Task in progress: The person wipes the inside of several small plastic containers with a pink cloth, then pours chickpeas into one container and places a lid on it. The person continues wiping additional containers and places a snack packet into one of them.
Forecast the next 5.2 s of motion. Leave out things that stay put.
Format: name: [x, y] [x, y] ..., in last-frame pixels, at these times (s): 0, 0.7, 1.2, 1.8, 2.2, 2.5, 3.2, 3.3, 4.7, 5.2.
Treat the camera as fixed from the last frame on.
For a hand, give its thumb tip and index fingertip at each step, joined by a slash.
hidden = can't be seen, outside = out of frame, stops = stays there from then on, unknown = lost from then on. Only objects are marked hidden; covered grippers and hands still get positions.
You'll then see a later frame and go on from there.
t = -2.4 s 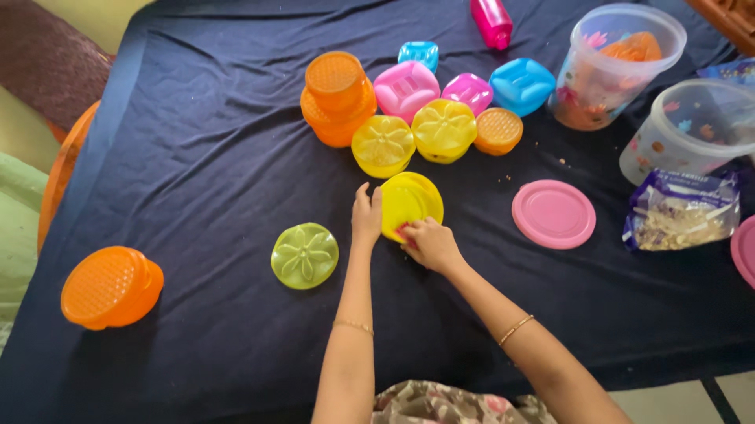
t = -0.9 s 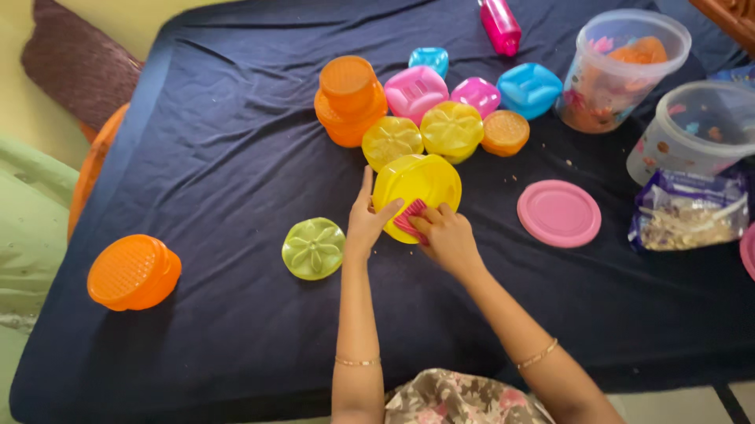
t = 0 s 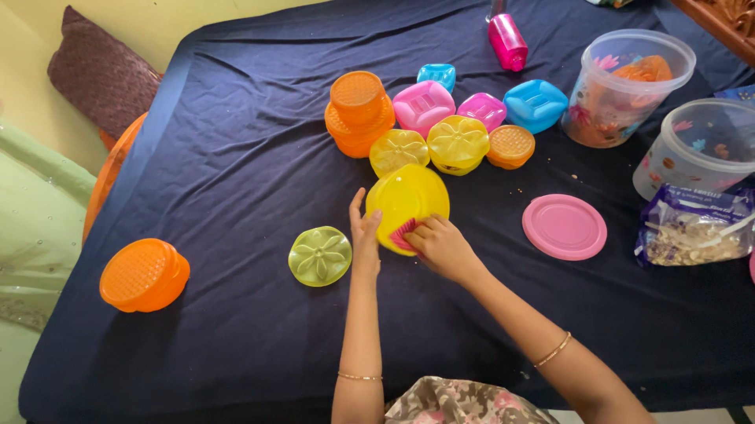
pink striped cloth: [405, 234] [414, 227] [393, 224] [410, 221] [405, 221] [406, 221] [408, 221] [409, 219] [397, 254] [392, 255]
left hand: [383, 214]/[367, 191] [378, 220]/[380, 213] [387, 230]/[383, 211] [374, 219]/[376, 211] [395, 227]/[376, 207] [389, 230]/[386, 209] [380, 219]/[378, 206] [385, 221]/[374, 203] [396, 238]/[378, 210] [372, 229]/[372, 214]
right hand: [416, 253]/[405, 235] [417, 257]/[400, 239] [392, 247]/[381, 225] [415, 242]/[404, 233] [407, 246]/[394, 222] [387, 240]/[381, 220] [416, 244]/[398, 230] [415, 242]/[399, 222] [393, 253]/[386, 225] [391, 270]/[381, 239]

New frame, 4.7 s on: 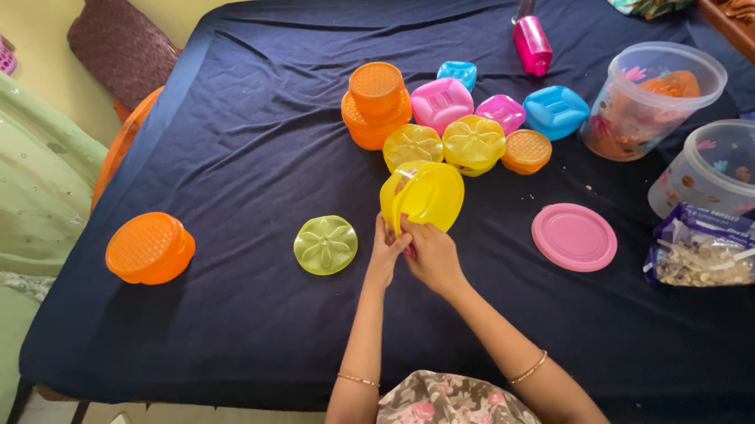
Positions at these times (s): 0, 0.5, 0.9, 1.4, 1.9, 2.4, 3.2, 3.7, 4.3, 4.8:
open yellow plastic container: [422, 198] [418, 214] [422, 215] [434, 224] [418, 221] [409, 219] [419, 223] [428, 220] [412, 196] [390, 191]
pink striped cloth: [410, 250] [405, 250] [426, 225] [414, 231] [416, 260] [432, 196] [442, 195] [473, 189] [466, 176] [417, 194]
left hand: [410, 234]/[393, 204] [386, 222]/[387, 208] [401, 223]/[390, 207] [397, 223]/[401, 209] [394, 224]/[387, 210] [420, 238]/[394, 207] [418, 256]/[403, 205] [402, 247]/[392, 201] [369, 220]/[399, 200] [373, 217]/[402, 197]
right hand: [406, 248]/[402, 220] [402, 265]/[395, 233] [423, 247]/[427, 225] [414, 243]/[404, 212] [422, 266]/[411, 256] [433, 225]/[433, 188] [437, 194]/[434, 175] [466, 185]/[445, 167] [464, 179]/[456, 149] [404, 229]/[411, 183]

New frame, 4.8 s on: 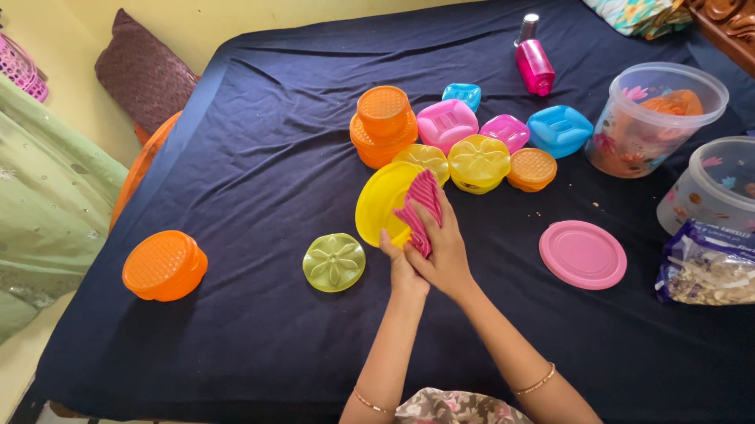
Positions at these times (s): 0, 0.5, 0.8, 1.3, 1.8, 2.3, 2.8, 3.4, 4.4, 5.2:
open yellow plastic container: [396, 206] [393, 217] [408, 240] [403, 243] [406, 240] [409, 246] [412, 237] [417, 224] [431, 236] [433, 237]
pink striped cloth: [422, 210] [444, 232] [473, 253] [460, 241] [411, 251] [438, 237] [454, 248] [434, 283] [465, 251] [462, 257]
left hand: [380, 232]/[409, 212] [346, 229]/[365, 215] [351, 234]/[374, 218] [376, 231]/[371, 246] [384, 227]/[390, 244] [383, 232]/[382, 256] [369, 232]/[379, 248] [394, 223]/[390, 247] [384, 231]/[399, 241] [388, 234]/[408, 246]
right hand: [410, 243]/[417, 199] [430, 240]/[433, 218] [459, 232]/[442, 221] [461, 227]/[453, 219] [406, 264]/[407, 233] [432, 231]/[430, 212] [455, 226]/[437, 227] [433, 250]/[409, 269] [468, 234]/[467, 218] [466, 238]/[465, 225]

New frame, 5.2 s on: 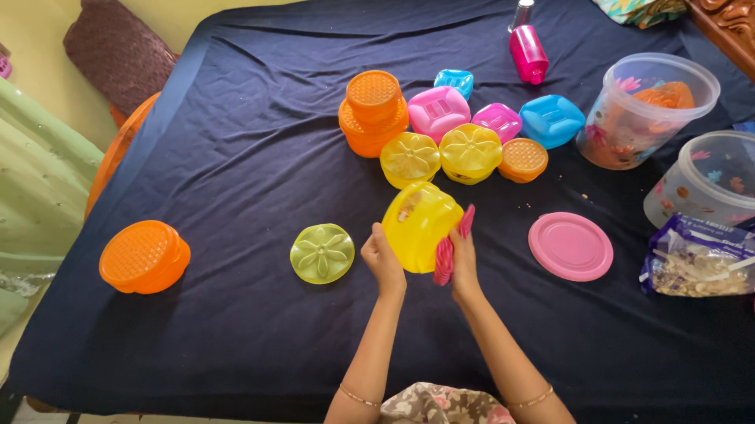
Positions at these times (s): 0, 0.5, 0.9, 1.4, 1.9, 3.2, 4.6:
open yellow plastic container: [421, 227] [411, 216] [392, 220] [403, 232] [416, 227] [434, 242] [425, 235]
pink striped cloth: [451, 247] [411, 235] [422, 236] [457, 241] [445, 261] [419, 257] [422, 276]
left hand: [376, 225]/[395, 237] [359, 221]/[382, 214] [345, 225]/[360, 214] [359, 226]/[377, 214] [370, 225]/[389, 221] [406, 235]/[405, 226] [402, 234]/[395, 220]
right hand: [454, 229]/[454, 215] [395, 258]/[399, 218] [418, 247]/[425, 215] [470, 221]/[453, 219] [415, 253]/[417, 242] [407, 258]/[406, 235] [409, 262]/[398, 251]

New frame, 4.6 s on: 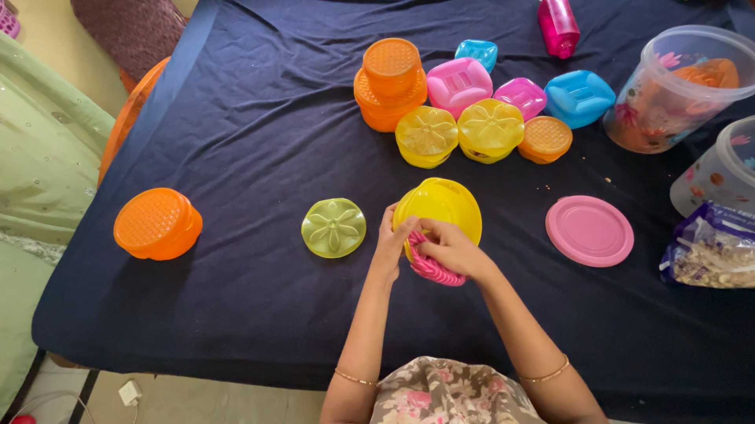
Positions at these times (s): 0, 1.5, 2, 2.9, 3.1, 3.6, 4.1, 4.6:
open yellow plastic container: [438, 220] [429, 243] [425, 208] [434, 256] [431, 248] [429, 212] [444, 199] [480, 251]
pink striped cloth: [433, 263] [448, 208] [468, 220] [439, 225] [439, 223] [470, 219] [451, 263] [529, 254]
left hand: [414, 218]/[407, 203] [432, 251]/[419, 208] [409, 224]/[391, 186] [434, 252]/[426, 207] [432, 245]/[418, 207] [417, 220]/[391, 190] [441, 219]/[403, 203] [460, 241]/[453, 218]
right hand: [419, 247]/[409, 235] [446, 205]/[441, 197] [464, 208]/[459, 198] [446, 239]/[431, 218] [444, 236]/[436, 209] [455, 211]/[455, 201] [452, 239]/[443, 241] [519, 254]/[527, 243]

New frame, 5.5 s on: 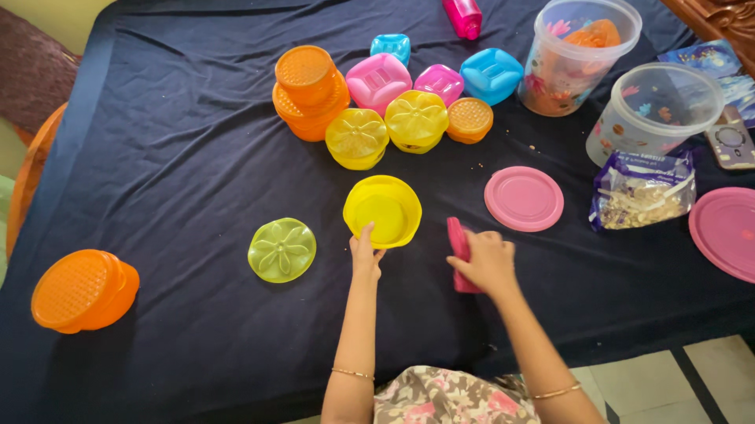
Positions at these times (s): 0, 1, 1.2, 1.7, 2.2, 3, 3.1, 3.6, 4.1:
open yellow plastic container: [382, 212] [367, 215] stops
purple and clear snack packet: [643, 191] [615, 178] [538, 162] [353, 178] [370, 192] [356, 196] [354, 204] [365, 210] [357, 212]
left hand: [368, 222]/[366, 223] [348, 224]/[330, 225] [342, 224]/[328, 218] [337, 217]/[325, 207] [341, 225]/[335, 220] [330, 206]/[313, 201] [329, 208]/[317, 202] [346, 215]/[328, 204] [345, 215]/[348, 205]
right hand: [449, 260]/[461, 232] [623, 175]/[627, 167] [559, 159]/[564, 150] [360, 178]/[353, 170] [346, 217]/[340, 205] [382, 190]/[396, 169] [376, 194]/[382, 178] [364, 206]/[360, 210] [381, 205]/[379, 200]

